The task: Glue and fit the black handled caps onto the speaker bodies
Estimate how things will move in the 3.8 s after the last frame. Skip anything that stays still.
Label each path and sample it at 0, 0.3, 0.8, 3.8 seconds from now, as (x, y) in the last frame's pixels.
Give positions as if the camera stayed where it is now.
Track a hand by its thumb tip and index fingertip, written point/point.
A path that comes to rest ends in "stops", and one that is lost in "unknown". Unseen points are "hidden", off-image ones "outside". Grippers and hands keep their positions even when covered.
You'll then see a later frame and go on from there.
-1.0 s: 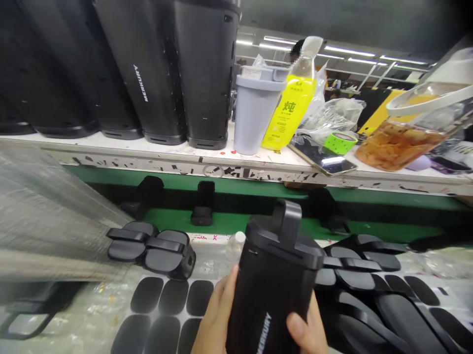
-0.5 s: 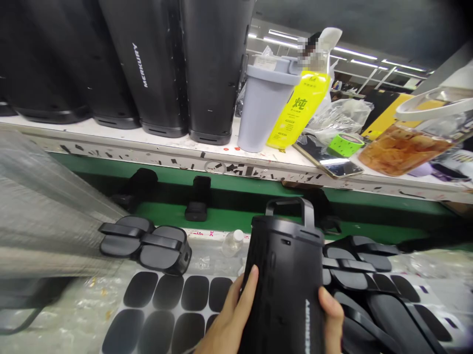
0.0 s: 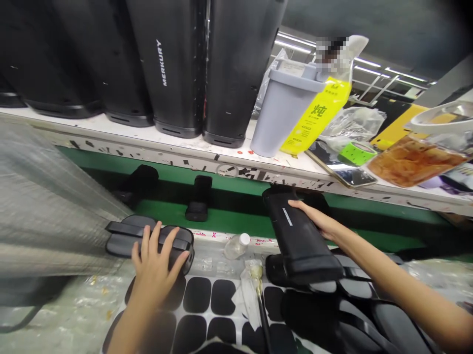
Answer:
black speaker with handled cap: (299, 236) (270, 210) (255, 214) (257, 214)
black speaker with handled cap: (173, 250) (173, 250) (173, 250) (240, 321)
left hand: (180, 248)/(174, 230) (179, 250)/(176, 237) (177, 252)/(177, 236) outside
right hand: (287, 202)/(286, 212) (262, 191)/(268, 191) (251, 197)/(259, 196) (268, 293)/(224, 297)

